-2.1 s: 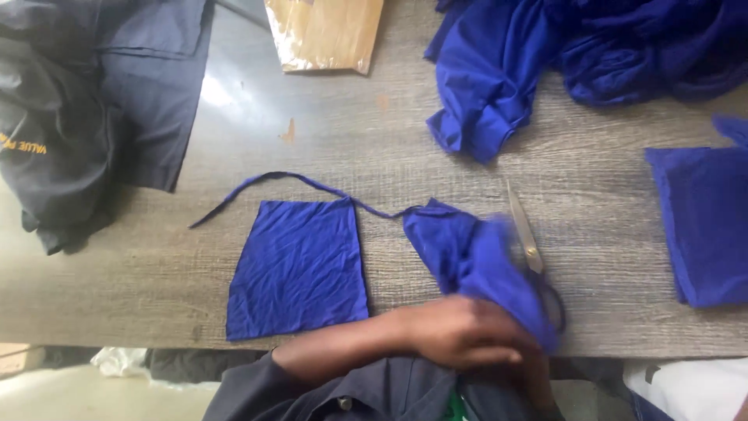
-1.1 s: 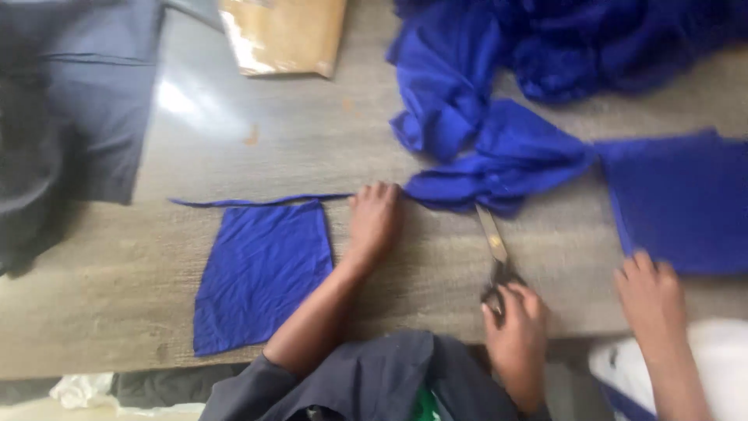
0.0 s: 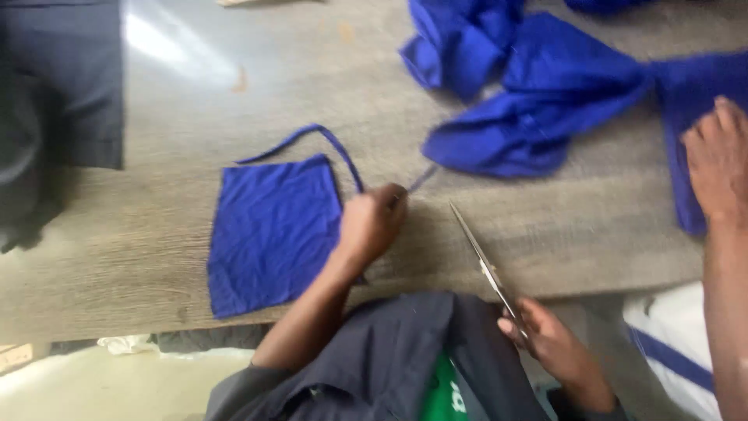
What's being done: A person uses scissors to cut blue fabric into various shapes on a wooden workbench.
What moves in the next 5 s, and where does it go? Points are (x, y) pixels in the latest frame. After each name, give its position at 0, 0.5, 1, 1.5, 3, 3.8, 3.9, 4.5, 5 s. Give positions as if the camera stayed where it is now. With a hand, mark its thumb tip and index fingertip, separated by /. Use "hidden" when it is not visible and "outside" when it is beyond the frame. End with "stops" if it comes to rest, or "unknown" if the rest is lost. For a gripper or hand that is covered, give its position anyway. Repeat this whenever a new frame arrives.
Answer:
black-handled scissors: (489, 271) (476, 234) (482, 253) (531, 298) (509, 284) (519, 270) (516, 260) (516, 269) (547, 295)
irregular blue fabric scrap: (540, 105) (540, 105) (540, 105) (539, 107) (503, 126) (485, 154) (480, 152) (473, 157) (491, 156)
thin blue fabric strip: (331, 138) (330, 140) (329, 134) (330, 134) (343, 165) (337, 171) (335, 171) (326, 169) (331, 164)
left hand: (403, 201)/(400, 205) (397, 205)/(396, 208) (427, 186)/(424, 190) (474, 167)/(463, 147) (465, 221)/(472, 215) (441, 269)/(431, 271) (437, 271)/(425, 274) (428, 274)/(429, 272) (453, 206)/(451, 205)
right hand: (502, 324)/(501, 309) (478, 273)/(484, 274) (491, 298)/(506, 296) (538, 339)/(554, 343) (519, 336)/(523, 340) (539, 320)/(557, 322) (534, 310)/(553, 310) (533, 317)/(550, 319) (553, 347)/(566, 357)

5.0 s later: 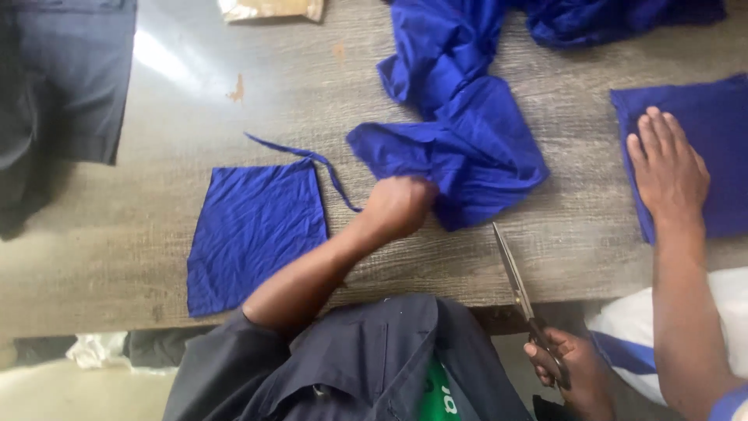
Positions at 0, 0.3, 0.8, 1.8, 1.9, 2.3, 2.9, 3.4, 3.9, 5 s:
black-handled scissors: (522, 302) (517, 308) (505, 299) (494, 234) (492, 229) (459, 196) (484, 217) stops
irregular blue fabric scrap: (467, 158) (493, 167) (527, 141) stops
thin blue fabric strip: (318, 158) (318, 148) (213, 180) (60, 228) hidden hidden hidden hidden hidden hidden
trapezoid blue fabric piece: (255, 234) (255, 234) (255, 234) (255, 234) (255, 234) (253, 223) (181, 258) (141, 250) (117, 242) (117, 242)
long blue fabric panel: (438, 53) (438, 53) (438, 53) (438, 53) (438, 53) (438, 53) (358, 43) (304, 154) (343, 180) (243, 148)
left hand: (430, 202)/(429, 201) (516, 116)/(504, 124) (704, 11)/(661, 34) (6, 203)/outside unknown
right hand: (524, 347)/(536, 358) (518, 352)/(530, 367) (504, 341)/(507, 349) (511, 285)/(516, 263) (512, 278)/(518, 254) (443, 230)/(449, 198) (338, 182)/(333, 179) (310, 268)/(301, 265) (364, 249)/(391, 234) (220, 10)/outside

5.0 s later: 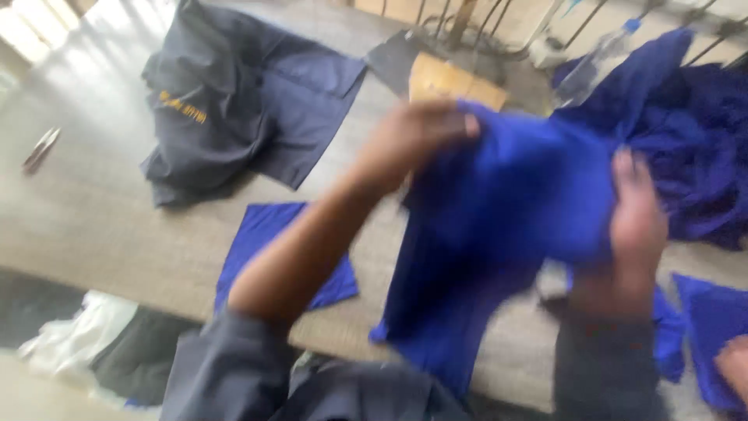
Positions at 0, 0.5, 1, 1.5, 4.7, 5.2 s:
trapezoid blue fabric piece: (275, 248) (275, 248) (275, 248) (274, 243) (261, 235) (261, 235)
long blue fabric panel: (497, 222) (461, 185) (423, 188) stops
yellow measuring tape: hidden hidden hidden (534, 92) (480, 260) (316, 113)
left hand: (478, 125)/(476, 123) (396, 248)/(385, 253) (363, 268)/(343, 284) (338, 240)/(321, 211) (470, 185)/(472, 185) (296, 105)/(276, 86)
right hand: (625, 168)/(629, 151) (546, 243)/(554, 241) (495, 291)/(495, 291) (544, 198)/(549, 182) unknown

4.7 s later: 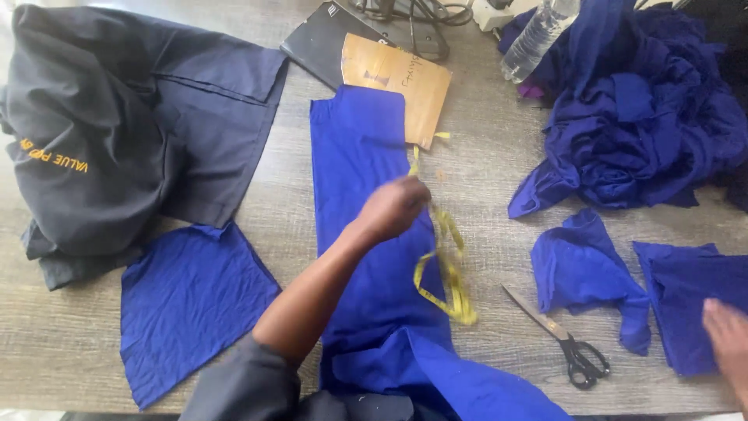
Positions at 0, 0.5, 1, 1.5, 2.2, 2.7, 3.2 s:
trapezoid blue fabric piece: (193, 306) (193, 306) (193, 306) (193, 306) (193, 306) (193, 306) (196, 289)
long blue fabric panel: hidden hidden (470, 240) (371, 209) (380, 240) (374, 245) (384, 269)
yellow measuring tape: (444, 263) (232, 130) (198, 151) stops
left hand: (420, 201)/(421, 200) (188, 146)/(152, 128) (379, 292)/(408, 323) (342, 293)/(342, 290) (384, 335)/(388, 331) (333, 368)/(328, 373) (224, 315)/(216, 304)

